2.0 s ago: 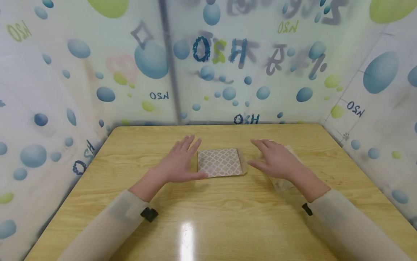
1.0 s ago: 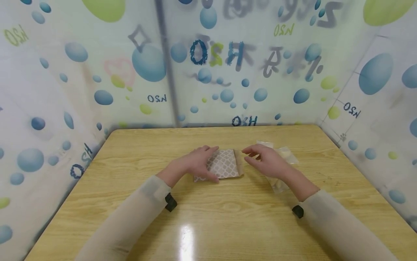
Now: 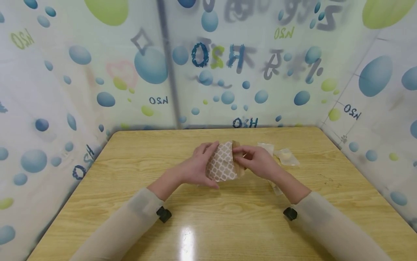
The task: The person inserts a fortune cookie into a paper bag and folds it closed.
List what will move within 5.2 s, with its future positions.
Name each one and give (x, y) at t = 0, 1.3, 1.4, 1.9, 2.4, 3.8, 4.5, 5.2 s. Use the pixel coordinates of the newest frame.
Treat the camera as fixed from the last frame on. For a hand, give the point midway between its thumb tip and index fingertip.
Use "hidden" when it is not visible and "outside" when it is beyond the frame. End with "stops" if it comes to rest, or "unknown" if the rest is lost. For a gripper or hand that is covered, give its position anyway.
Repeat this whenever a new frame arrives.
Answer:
fortune cookie in clear wrapper: (276, 188) (276, 188) (276, 180) (270, 181) (256, 163) (235, 162) (233, 164) hidden
right hand: (230, 156) (271, 173) (272, 177) (266, 179) (253, 157) (236, 156) (233, 160) (256, 144)

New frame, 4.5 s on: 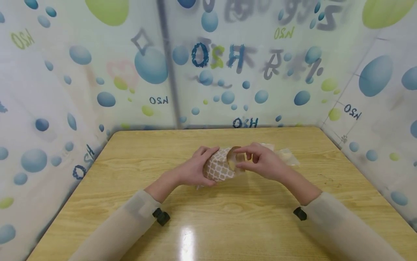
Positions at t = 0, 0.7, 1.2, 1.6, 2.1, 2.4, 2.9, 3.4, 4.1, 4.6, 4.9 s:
fortune cookie in clear wrapper: (287, 156) (287, 157) (287, 157) (290, 160) (280, 149) (259, 152) (242, 156) (235, 156) (231, 154) (229, 156) (228, 157)
right hand: (232, 160) (256, 144) (281, 153) (280, 158) (276, 145) (255, 148) (238, 152) (231, 154) (237, 151) (230, 156) (229, 157)

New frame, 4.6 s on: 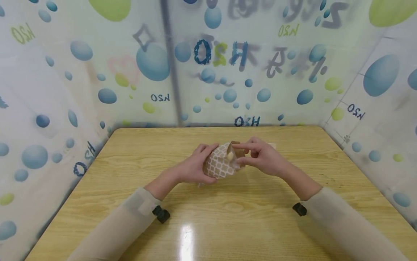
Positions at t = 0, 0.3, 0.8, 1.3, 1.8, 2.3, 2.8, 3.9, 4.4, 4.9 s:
fortune cookie in clear wrapper: (272, 146) (272, 146) (272, 146) (265, 153) (266, 156) (263, 152) (249, 158) (237, 161) (233, 159) (233, 159)
right hand: (232, 154) (231, 155) (249, 146) (262, 150) (260, 155) (260, 146) (248, 150) (232, 156) (240, 152) (236, 154)

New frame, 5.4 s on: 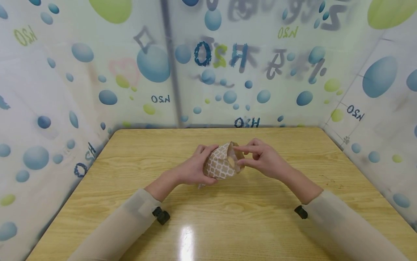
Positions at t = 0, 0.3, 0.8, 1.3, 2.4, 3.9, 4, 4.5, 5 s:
patterned brown paper bag: (222, 162) (221, 163) (222, 163) (223, 164) (232, 153) (227, 161) (228, 161) (228, 163) (228, 165)
fortune cookie in clear wrapper: (232, 161) (231, 161) (232, 162) hidden (235, 149) hidden hidden hidden hidden
left hand: (215, 163) (215, 163) (216, 163) (217, 163) (216, 152) (217, 158) (217, 159) (217, 157) (214, 153)
right hand: (234, 157) (233, 157) (231, 159) (231, 160) (237, 148) (232, 158) (232, 159) (236, 151) (237, 153)

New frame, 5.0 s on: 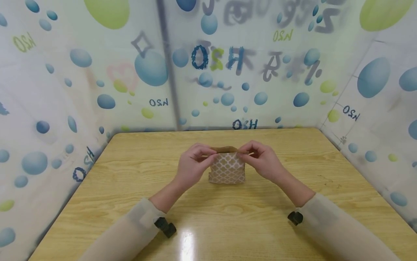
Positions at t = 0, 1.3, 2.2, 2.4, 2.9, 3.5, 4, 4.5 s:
patterned brown paper bag: (227, 167) (228, 170) (229, 180) stops
left hand: (213, 155) (216, 151) (217, 161) (219, 157) (222, 159) (217, 158) (213, 158) (211, 157)

